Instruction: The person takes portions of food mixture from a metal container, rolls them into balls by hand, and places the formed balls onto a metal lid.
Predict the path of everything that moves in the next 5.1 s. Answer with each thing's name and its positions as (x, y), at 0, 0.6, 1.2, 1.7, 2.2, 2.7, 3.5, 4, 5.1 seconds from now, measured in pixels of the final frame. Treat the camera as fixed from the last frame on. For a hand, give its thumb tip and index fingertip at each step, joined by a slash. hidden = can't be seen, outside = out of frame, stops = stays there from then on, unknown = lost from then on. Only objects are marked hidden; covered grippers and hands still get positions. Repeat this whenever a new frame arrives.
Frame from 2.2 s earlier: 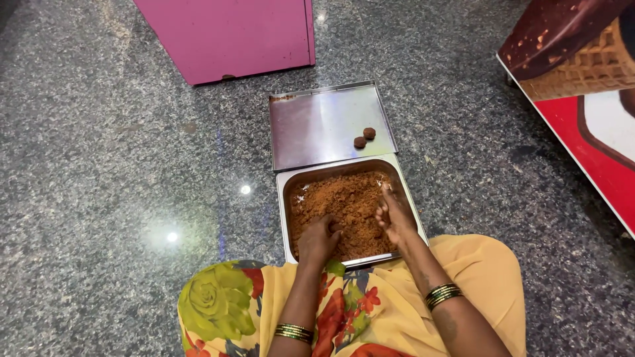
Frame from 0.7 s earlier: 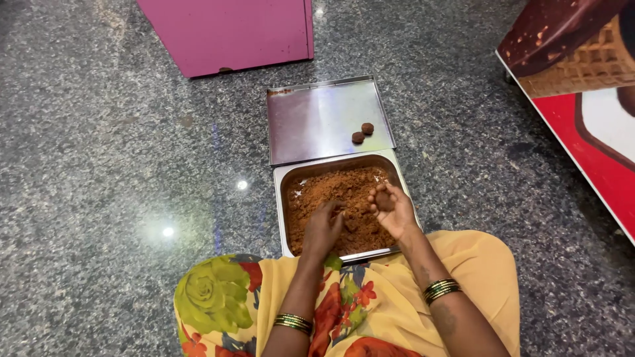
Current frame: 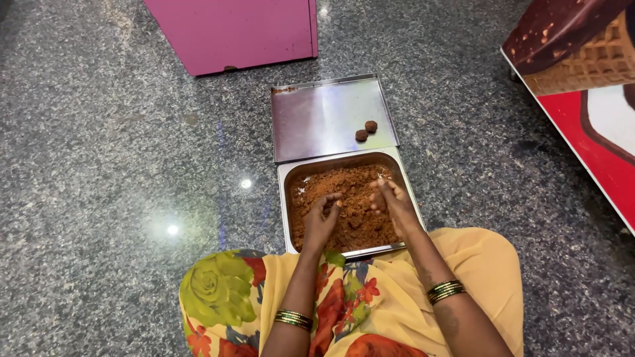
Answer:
brown food mixture ball: (381, 199) (387, 208) (375, 184) (342, 193) hidden hidden hidden hidden hidden
left hand: (338, 205)/(338, 197) (333, 199)/(339, 196) (332, 168)/(345, 165) (326, 167)/(349, 160) (334, 169)/(348, 160) (341, 157)/(358, 149) (340, 157)/(355, 150) (324, 170)/(343, 157) (332, 163)/(353, 154)
right hand: (385, 178)/(375, 189) (389, 180)/(387, 206) (379, 157)/(374, 185) (334, 180)/(335, 189) (333, 170)/(324, 163) (341, 172)/(334, 164) (343, 162)/(330, 158) (335, 182)/(327, 169) (330, 174)/(319, 169)

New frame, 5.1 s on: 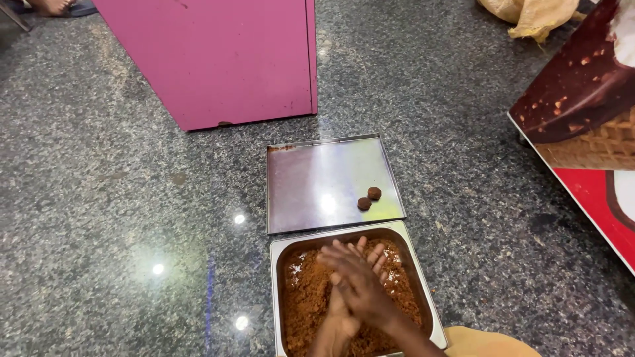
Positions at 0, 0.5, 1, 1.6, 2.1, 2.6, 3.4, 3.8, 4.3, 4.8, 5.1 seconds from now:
brown food mixture ball: hidden hidden hidden hidden (344, 279) (384, 275) (399, 281) (390, 288) (395, 304) (385, 313) (392, 308)
left hand: (335, 256)/(360, 239) (327, 260)/(359, 240) (330, 255)/(359, 236) (338, 259)/(370, 241) (322, 249)/(339, 229) (336, 244)/(325, 225) (347, 290)/(351, 277) (351, 294)/(356, 285) (350, 296)/(356, 288) (343, 292)/(355, 289) (343, 293)/(356, 289)
right hand: (334, 278)/(320, 263) (319, 293)/(307, 279) (335, 291)/(317, 270) (337, 292)/(322, 277) (354, 268)/(338, 256) (387, 241)/(381, 262) (406, 259)/(396, 266) (388, 267)/(393, 296) (393, 277)/(388, 291) (388, 290)/(374, 298) (387, 281)/(380, 297)

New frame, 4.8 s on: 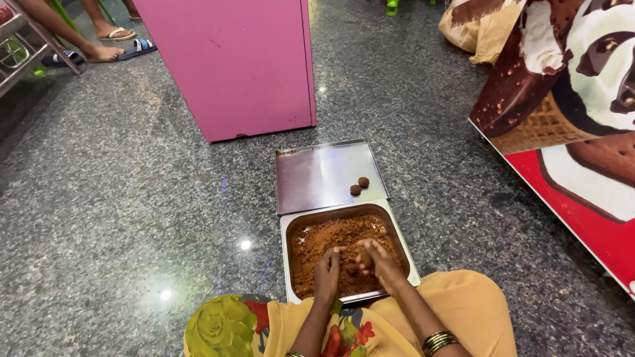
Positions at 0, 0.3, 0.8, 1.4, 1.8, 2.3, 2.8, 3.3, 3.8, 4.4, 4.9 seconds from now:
right hand: (367, 240)/(358, 250) (368, 240)/(365, 256) (367, 240)/(353, 256) (366, 242)/(372, 268) (368, 241)/(367, 255) (368, 241)/(361, 263) (367, 241)/(366, 267) (364, 244)/(357, 252) (373, 242)/(375, 268) (364, 244)/(365, 259) (368, 243)/(355, 258)

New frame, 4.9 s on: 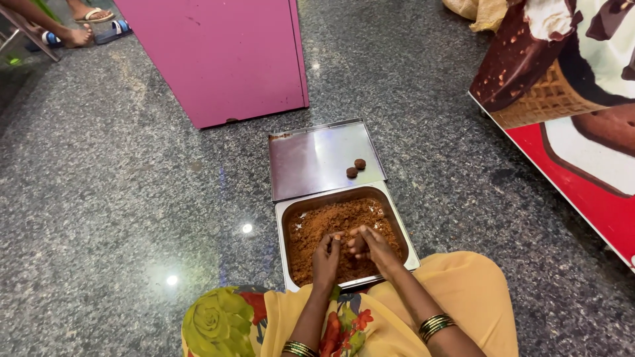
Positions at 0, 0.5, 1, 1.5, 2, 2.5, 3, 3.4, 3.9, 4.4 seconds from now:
brown food mixture ball: (360, 244) (369, 241) (376, 240) (367, 243) (377, 239) (368, 241) (377, 240) (368, 240) (372, 243) (362, 245)
right hand: (366, 224)/(354, 240) (368, 223)/(371, 246) (368, 221)/(367, 231) (366, 225)/(370, 250) (375, 217)/(372, 230) (367, 220)/(372, 245) (374, 218)/(372, 233) (370, 221)/(372, 246) (370, 222)/(370, 235) (360, 225)/(362, 246)

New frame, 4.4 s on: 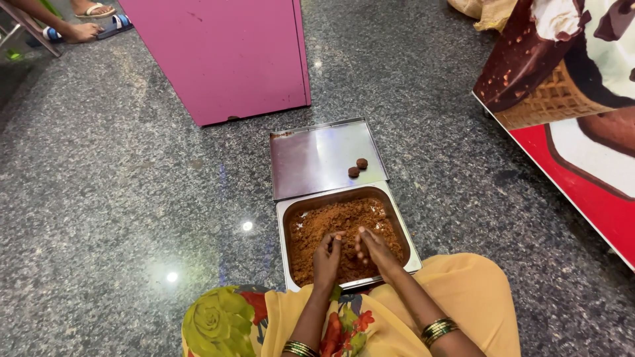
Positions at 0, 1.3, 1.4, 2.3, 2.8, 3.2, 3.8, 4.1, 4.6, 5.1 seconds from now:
brown food mixture ball: (364, 247) (379, 222) (375, 214) (363, 183) stops
left hand: (339, 238)/(344, 234) (336, 231)/(343, 226) (337, 228)/(343, 224) (328, 222)/(337, 218) (316, 229)/(322, 224) (313, 237)/(321, 232) (318, 244)/(325, 240) (315, 244)/(322, 239) (305, 243)/(312, 237) (306, 244)/(313, 239)
right hand: (363, 227)/(365, 248) (383, 201)/(375, 212) (383, 187)/(374, 207) (368, 203)/(363, 206) (358, 241)/(351, 236) (361, 244)/(352, 227) (364, 238)/(354, 236) (362, 231)/(357, 224) (333, 258)/(332, 227) (357, 230)/(349, 231)

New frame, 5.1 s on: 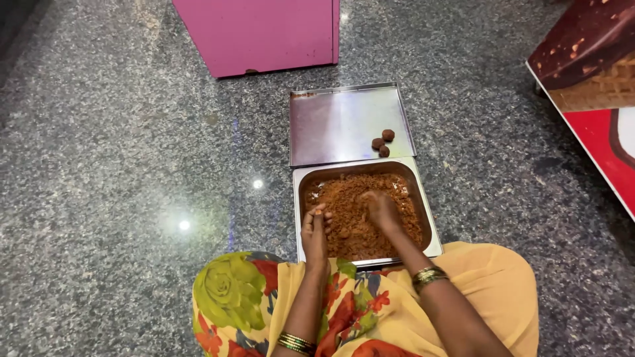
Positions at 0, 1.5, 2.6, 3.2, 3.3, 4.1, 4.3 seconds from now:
brown food mixture lump: (368, 201) (399, 213) (377, 208) (400, 217) (399, 218) (390, 221) (385, 223)
left hand: (318, 211)/(326, 206) (323, 211)/(332, 206) (322, 212)/(330, 207) (322, 213)/(329, 207) (323, 213)/(330, 208) (327, 211)/(334, 207) (333, 213)/(340, 209)
right hand: (372, 200)/(363, 201) (400, 187)/(395, 208) (377, 211)/(374, 199) (405, 188)/(396, 207) (404, 188)/(399, 212) (385, 203)/(380, 206) (377, 205)/(374, 213)

